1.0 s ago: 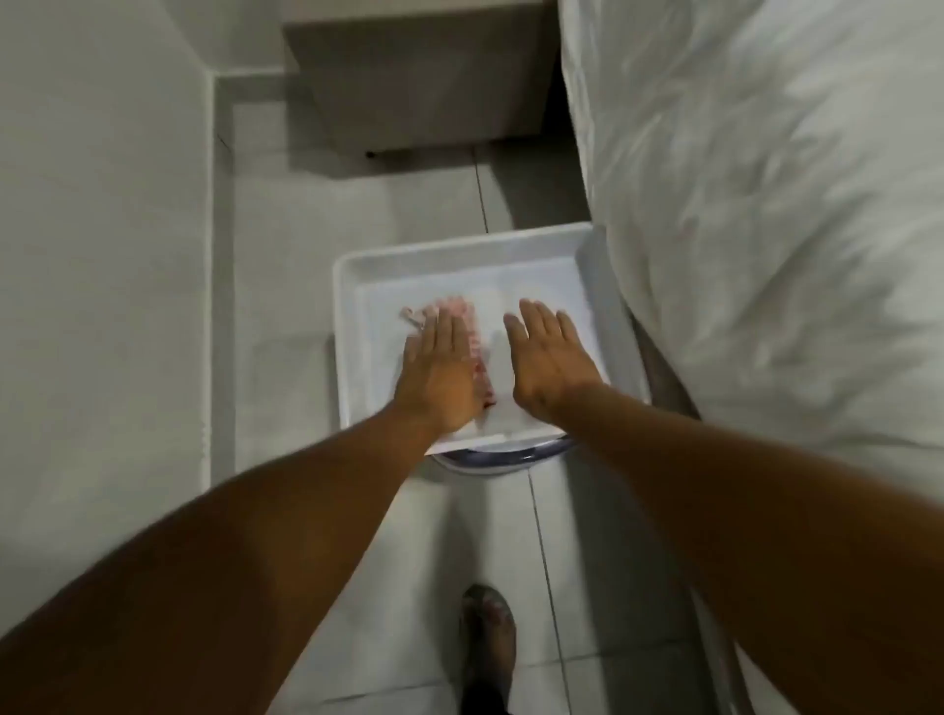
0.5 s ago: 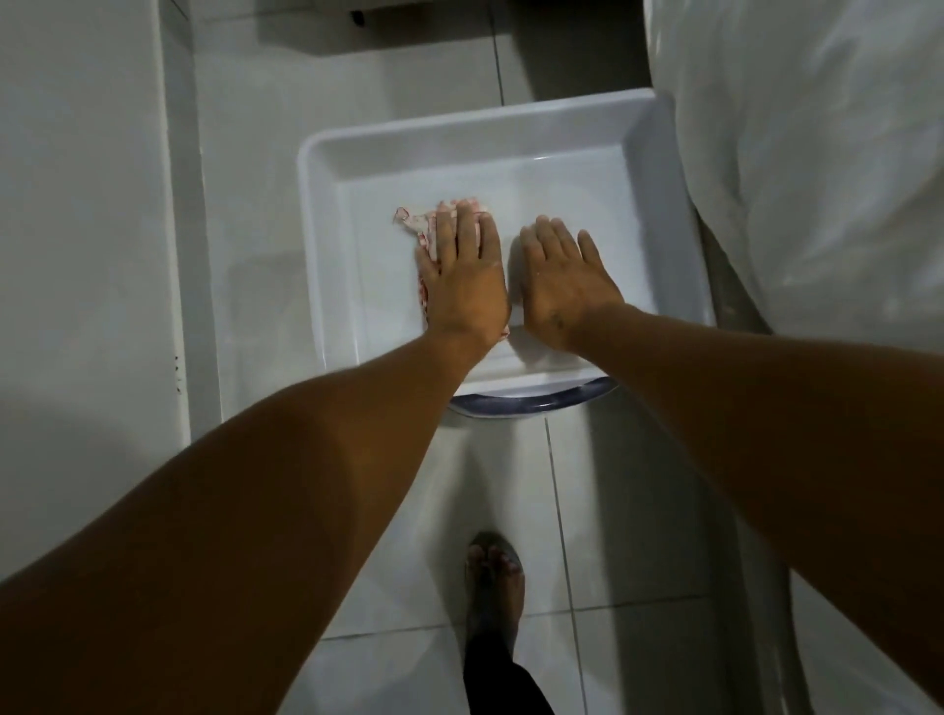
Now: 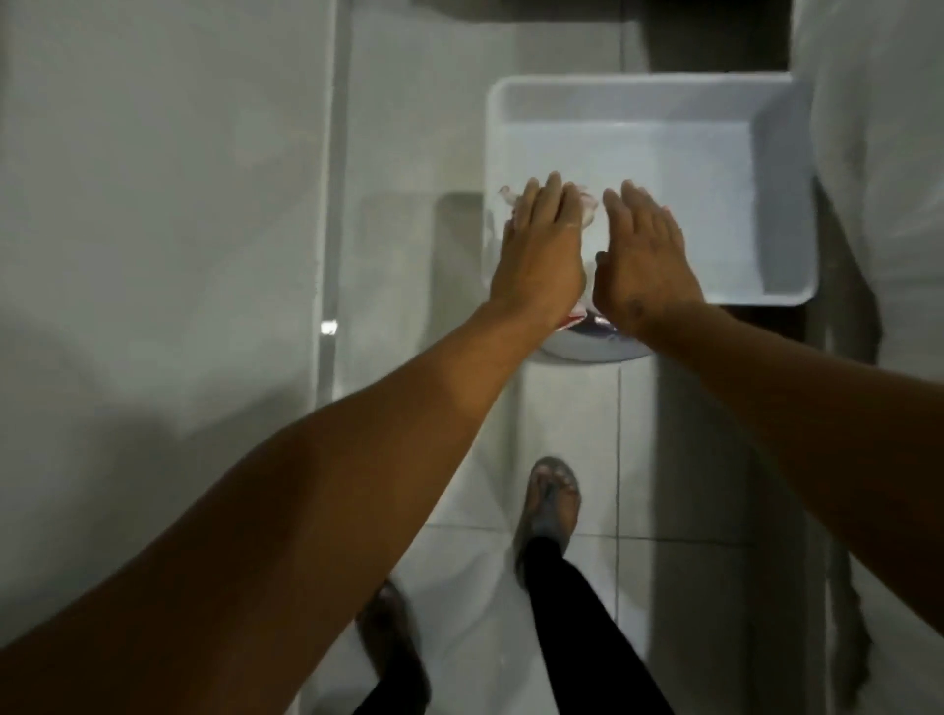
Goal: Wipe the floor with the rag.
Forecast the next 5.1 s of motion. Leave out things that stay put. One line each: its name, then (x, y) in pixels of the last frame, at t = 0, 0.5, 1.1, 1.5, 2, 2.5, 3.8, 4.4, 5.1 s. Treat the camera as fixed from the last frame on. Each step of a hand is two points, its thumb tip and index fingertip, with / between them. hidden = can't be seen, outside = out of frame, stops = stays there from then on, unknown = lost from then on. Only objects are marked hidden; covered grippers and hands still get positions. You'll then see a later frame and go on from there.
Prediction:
pink and white patterned rag: (549, 236) (348, 472) (349, 445) (349, 448) (350, 418) (352, 406) (351, 326) (350, 324) (352, 346)
left hand: (556, 253)/(572, 178) (359, 490)/(361, 443) (370, 454)/(356, 425) (357, 464)/(358, 432) (359, 434)/(361, 402) (354, 430)/(365, 396) (358, 344)/(365, 308) (357, 340)/(364, 308) (353, 365)/(364, 334)
right hand: (600, 260)/(613, 191) (413, 475)/(407, 428) (425, 433)/(440, 394) (416, 398)/(423, 359) stops

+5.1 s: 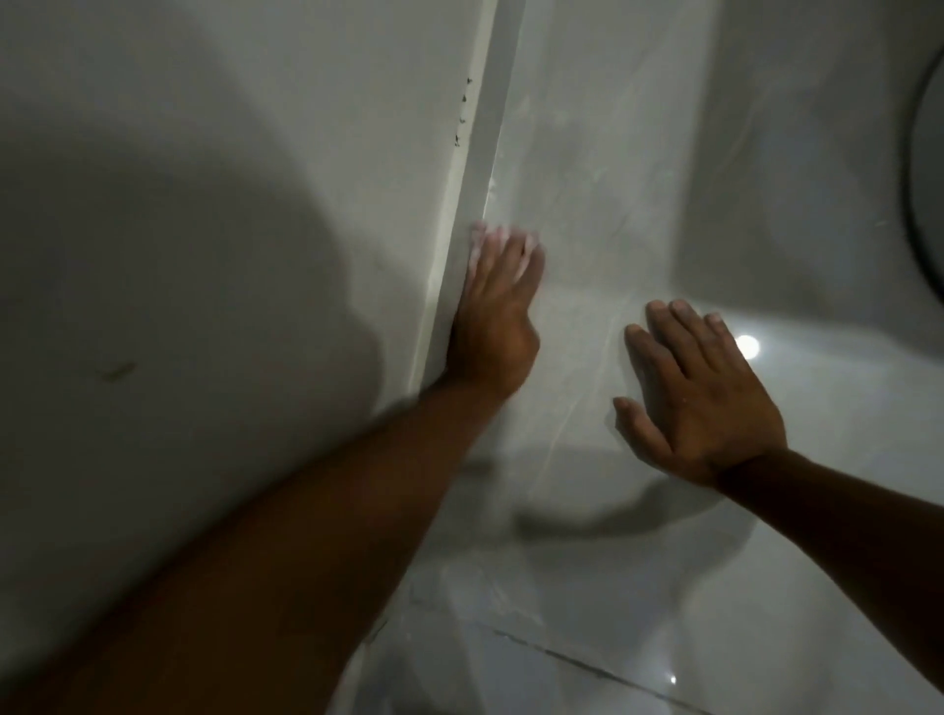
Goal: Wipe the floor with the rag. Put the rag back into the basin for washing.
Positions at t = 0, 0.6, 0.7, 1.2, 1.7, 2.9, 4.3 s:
pink and white patterned rag: (500, 274) (531, 146) (523, 142) (458, 468) (500, 241) (484, 342) hidden
left hand: (495, 311)/(527, 253) (542, 182)/(575, 108) (520, 188)/(546, 109) (469, 501)/(485, 446) (509, 278)/(528, 217) (499, 398)/(514, 322) unknown

